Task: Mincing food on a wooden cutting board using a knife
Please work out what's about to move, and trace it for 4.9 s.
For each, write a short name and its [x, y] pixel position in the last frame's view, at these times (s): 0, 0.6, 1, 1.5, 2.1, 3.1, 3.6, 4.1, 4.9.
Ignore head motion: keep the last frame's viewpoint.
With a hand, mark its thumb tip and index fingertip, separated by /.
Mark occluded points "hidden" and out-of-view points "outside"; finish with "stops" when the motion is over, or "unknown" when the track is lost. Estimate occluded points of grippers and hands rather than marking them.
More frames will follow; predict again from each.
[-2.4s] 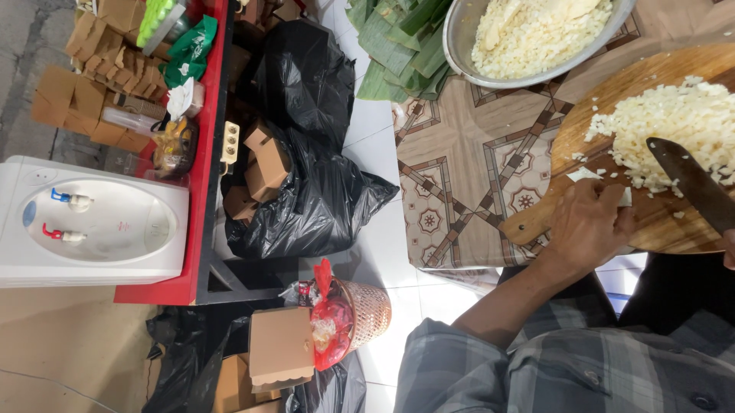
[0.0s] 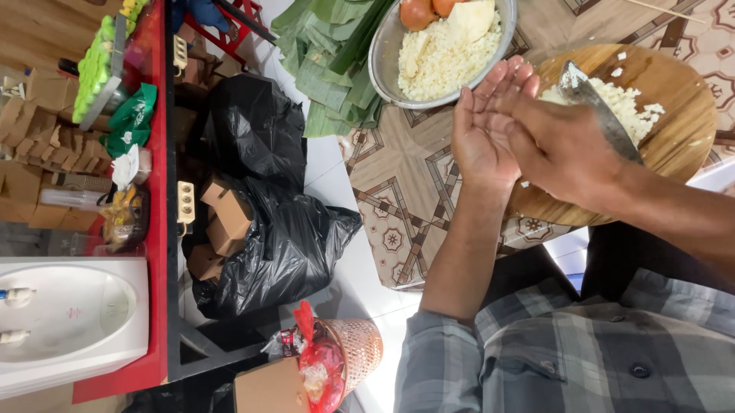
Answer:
kitchen knife: [604, 117] [604, 117] [594, 104] [586, 115] [568, 82] stops
round orange-brown onion: [446, 6] [446, 6] [446, 6] [446, 6] outside [441, 98] [501, 156] [537, 165] [544, 165]
left hand: [468, 89]/[505, 69] [481, 39]/[479, 29] [535, 90]/[523, 104] [517, 154]/[522, 165] [504, 144]/[512, 147] [431, 99]/[460, 84] [504, 108]/[533, 119] [513, 157]/[531, 146] [539, 116]/[554, 120]
right hand: [510, 125]/[511, 100] [589, 105]/[602, 142] [596, 124]/[615, 139] [588, 164]/[611, 135] [469, 21]/outside [435, 128]/[432, 79] [519, 190]/[508, 153] [534, 175]/[533, 144] [556, 158]/[549, 123]

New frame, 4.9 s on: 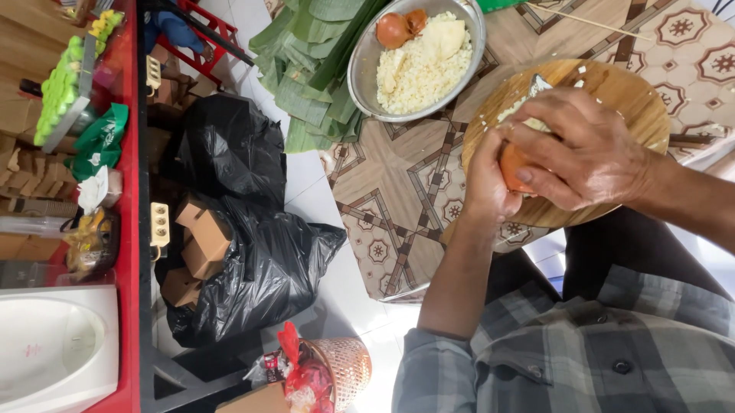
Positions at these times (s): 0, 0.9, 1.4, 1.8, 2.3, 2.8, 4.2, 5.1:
kitchen knife: [540, 86] [563, 130] [558, 130] [553, 130] [561, 152] [566, 165] [546, 124] [585, 119]
round orange-brown onion: [519, 165] [408, 10] [425, 17] [418, 23] stops
left hand: [511, 121]/[525, 124] [423, 17]/[397, 24] [436, 14]/[417, 12] [470, 85]/[464, 70] [515, 122]/[490, 97] [519, 141]/[519, 127] [484, 144]/[484, 136] [468, 123]/[512, 97]
right hand: [530, 158]/[521, 126] [581, 161]/[594, 126] [576, 178]/[579, 135] [574, 170]/[570, 129] [593, 169]/[580, 144] [621, 170]/[598, 160] [574, 136]/[584, 115] [494, 158]/[498, 112]

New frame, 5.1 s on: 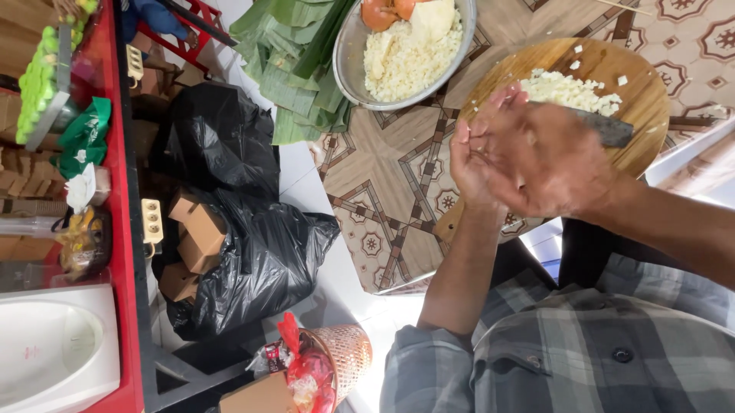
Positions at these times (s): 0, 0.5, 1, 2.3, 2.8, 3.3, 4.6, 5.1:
kitchen knife: [591, 125] [591, 125] [591, 125] [542, 115] [543, 128] [548, 181] [552, 181] hidden
left hand: [460, 120]/[505, 92] [469, 117]/[512, 93] [487, 117]/[536, 95] [510, 186]/[516, 171] [515, 181]/[513, 175] [510, 186]/[513, 172] [511, 180]/[514, 173] [518, 178]/[526, 156]
right hand: [487, 161]/[490, 111] [501, 176]/[496, 147] [478, 241]/[449, 206] [591, 126]/[595, 108] [581, 155]/[582, 159] [604, 222]/[566, 174] [606, 200]/[566, 171] unknown

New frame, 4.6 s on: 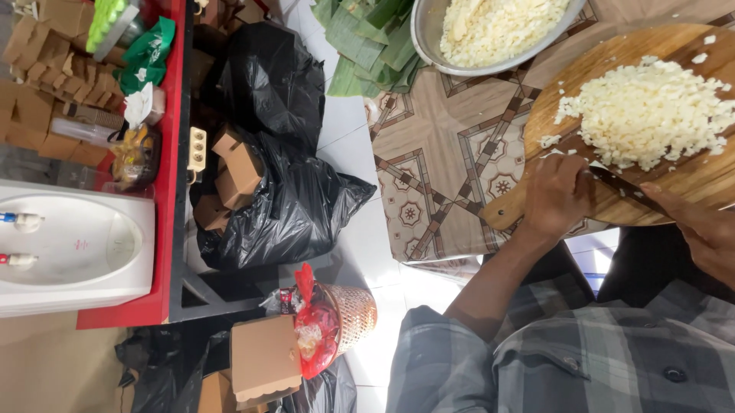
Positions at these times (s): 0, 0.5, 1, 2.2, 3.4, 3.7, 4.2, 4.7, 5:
kitchen knife: [629, 190] hidden hidden [636, 103] [634, 101] [633, 101] hidden hidden hidden
left hand: [580, 181]/[586, 174] [586, 180]/[605, 158] [596, 175]/[605, 163] [614, 160]/[612, 137] [623, 154]/[623, 134] [617, 155]/[617, 132] [595, 79]/[627, 78] [599, 65]/[629, 47] [600, 55]/[597, 43]

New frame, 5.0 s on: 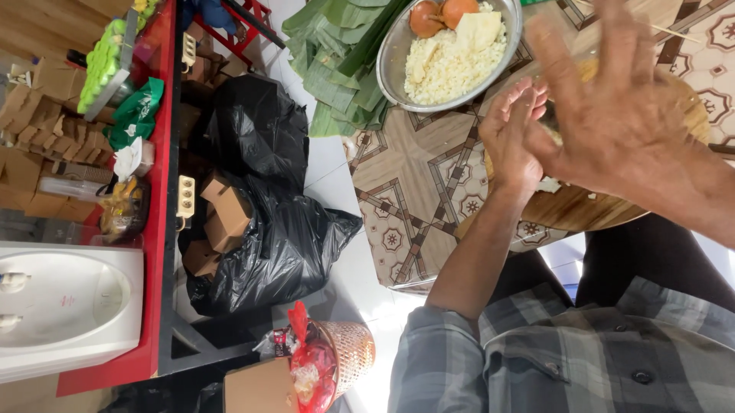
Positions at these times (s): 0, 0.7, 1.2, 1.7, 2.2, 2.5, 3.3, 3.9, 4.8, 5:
left hand: [532, 93]/[530, 83] [540, 94]/[539, 82] [543, 97]/[549, 85] [521, 73]/[547, 64] [534, 89]/[550, 74] [542, 84]/[569, 67] [554, 100]/[556, 90] [557, 100]/[549, 81] [558, 106]/[553, 84] [563, 109]/[554, 84]
right hand: [529, 125]/[542, 17] [525, 150]/[538, 74] [533, 155]/[536, 92] [530, 152]/[522, 101] [532, 176]/[528, 139] [518, 156]/[524, 44] [535, 171]/[538, 93] [530, 174]/[531, 113] [534, 170]/[538, 109] [537, 167]/[538, 109]

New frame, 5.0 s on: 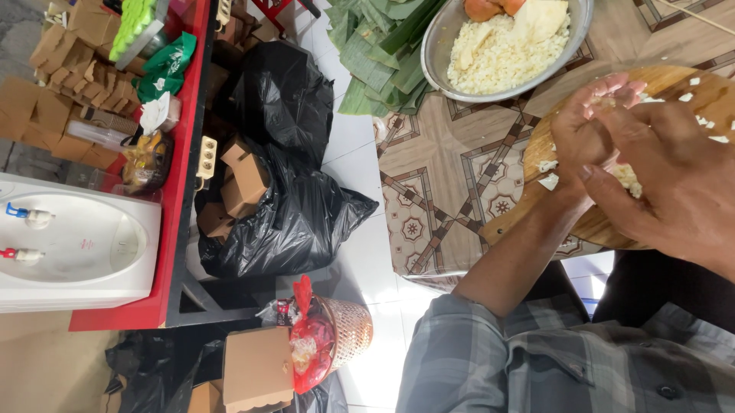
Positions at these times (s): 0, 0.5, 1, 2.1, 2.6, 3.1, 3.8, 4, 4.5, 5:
kitchen knife: hidden hidden hidden hidden [651, 149] [651, 149] [624, 130] [619, 131] [612, 120] [619, 132]
left hand: [621, 108]/[615, 80] [624, 114]/[613, 80] [622, 101]/[614, 76] [627, 92]/[619, 81] [623, 99]/[617, 85] [579, 117]/[574, 103] [545, 180]/[543, 160] [558, 188]/[557, 176] [578, 197]/[575, 185] [535, 164]/[536, 156]
right hand: [593, 167]/[605, 103] [597, 171]/[608, 100] [598, 174]/[612, 105] [616, 186]/[629, 115] [638, 191]/[655, 122] [677, 186]/[697, 128] [656, 174]/[672, 129] [668, 170]/[670, 124] [667, 134]/[661, 138] [636, 169]/[635, 188]

